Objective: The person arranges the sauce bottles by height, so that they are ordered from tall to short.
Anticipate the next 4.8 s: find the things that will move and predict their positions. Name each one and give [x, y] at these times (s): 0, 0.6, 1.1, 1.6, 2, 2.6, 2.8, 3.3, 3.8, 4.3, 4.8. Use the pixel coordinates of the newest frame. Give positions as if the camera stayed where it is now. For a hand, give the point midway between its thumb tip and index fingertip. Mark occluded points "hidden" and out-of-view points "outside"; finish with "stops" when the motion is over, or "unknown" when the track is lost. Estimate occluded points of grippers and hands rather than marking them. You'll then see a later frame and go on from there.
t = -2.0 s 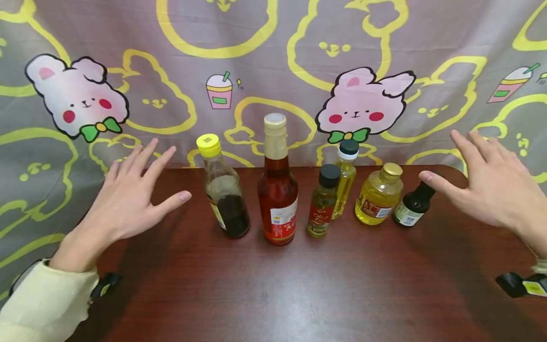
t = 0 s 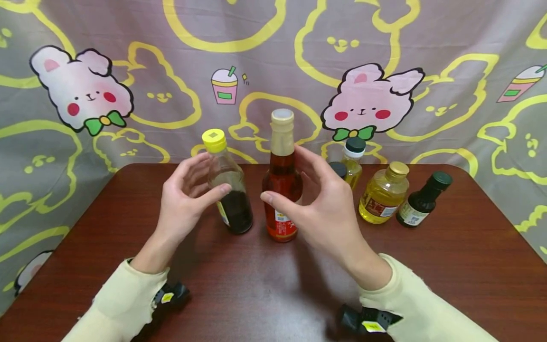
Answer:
yellow-capped dark sauce bottle: [229, 186] [229, 186] [229, 186] [230, 185] [229, 186] [221, 187] [214, 186] [206, 187] [188, 190] stops
left hand: [217, 170] [222, 177] [224, 179] [227, 182] [226, 181] [220, 182] [211, 182] [203, 182] [184, 184] [183, 184] [180, 183]
right hand: [277, 170] [278, 182] [280, 186] [280, 187] [279, 187] [280, 187] [280, 187] [279, 189] [277, 190] [275, 190] [273, 189]

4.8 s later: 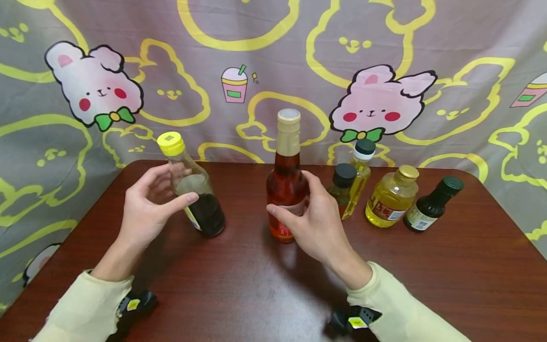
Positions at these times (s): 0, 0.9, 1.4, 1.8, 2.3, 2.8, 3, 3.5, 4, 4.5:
tall red vinegar bottle: [286, 183] [269, 167] [260, 146] [258, 140] [261, 137] [263, 131] stops
right hand: [280, 190] [263, 168] [255, 147] [252, 139] [257, 134] [261, 131] [262, 131] [262, 132] [260, 127] [283, 95]

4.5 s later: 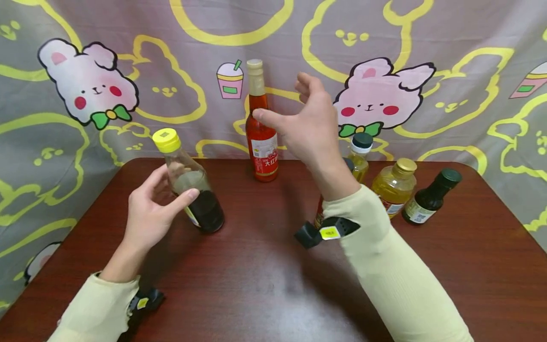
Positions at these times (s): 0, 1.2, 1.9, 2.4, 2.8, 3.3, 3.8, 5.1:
yellow-capped dark sauce bottle: [192, 184] [191, 185] [192, 185] [191, 185] [191, 185] [191, 185] [192, 185] [251, 158]
square olive oil bottle with green and white cap: [358, 163] [358, 163] [358, 173] stops
left hand: [189, 178] [188, 177] [188, 178] [188, 179] [188, 178] [188, 179] [189, 182] [250, 152]
right hand: [279, 89] [362, 149] [363, 165] [367, 169] stops

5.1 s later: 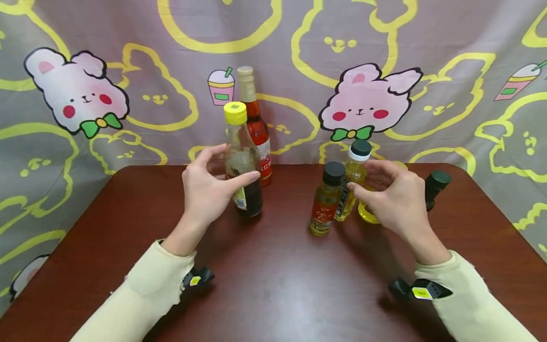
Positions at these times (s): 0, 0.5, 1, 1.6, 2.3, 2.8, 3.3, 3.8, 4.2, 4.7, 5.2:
yellow-capped dark sauce bottle: [244, 164] [264, 156] [280, 151] [287, 148] stops
left hand: [243, 158] [266, 146] [282, 142] [289, 137] [290, 135] [287, 135] [284, 142] [314, 171] [331, 190] [329, 197] [329, 199]

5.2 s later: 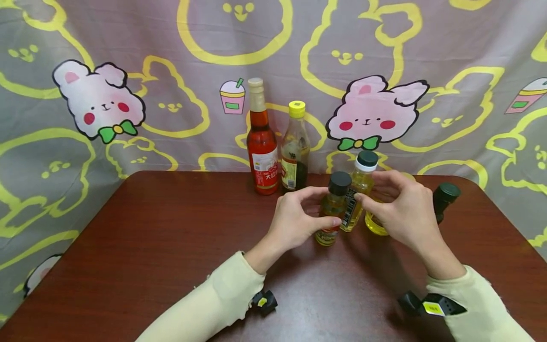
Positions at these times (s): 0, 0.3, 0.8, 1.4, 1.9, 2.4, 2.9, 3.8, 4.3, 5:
small black-capped oil bottle with red label: [332, 209] [330, 209] [318, 208] [297, 208] stops
square olive oil bottle with green and white cap: [358, 191] [358, 191] [354, 192] [355, 192] [355, 192] [355, 192] [353, 191] [345, 179] [326, 161] [318, 160]
left hand: [335, 205] [334, 204] [321, 200] [299, 199] [296, 200] [295, 202] stops
right hand: [364, 187] [364, 188] [364, 188] [363, 188] [363, 188] [364, 187] [363, 186] [352, 169] [331, 150] [322, 151]

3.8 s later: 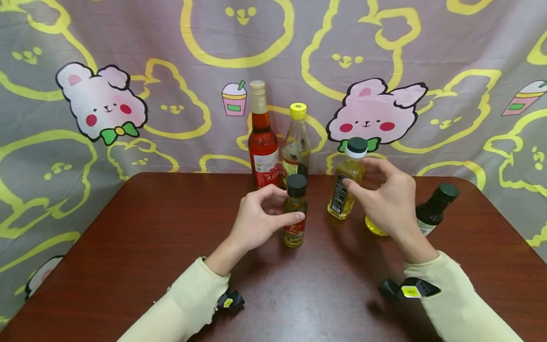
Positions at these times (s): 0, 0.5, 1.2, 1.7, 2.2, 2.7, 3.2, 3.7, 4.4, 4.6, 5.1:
square olive oil bottle with green and white cap: [346, 180] [326, 162] [319, 160] stops
right hand: [353, 171] [331, 151] [323, 152] [322, 153] [322, 154] [341, 147] [402, 144] [443, 166] [437, 194] [438, 201] [437, 206]

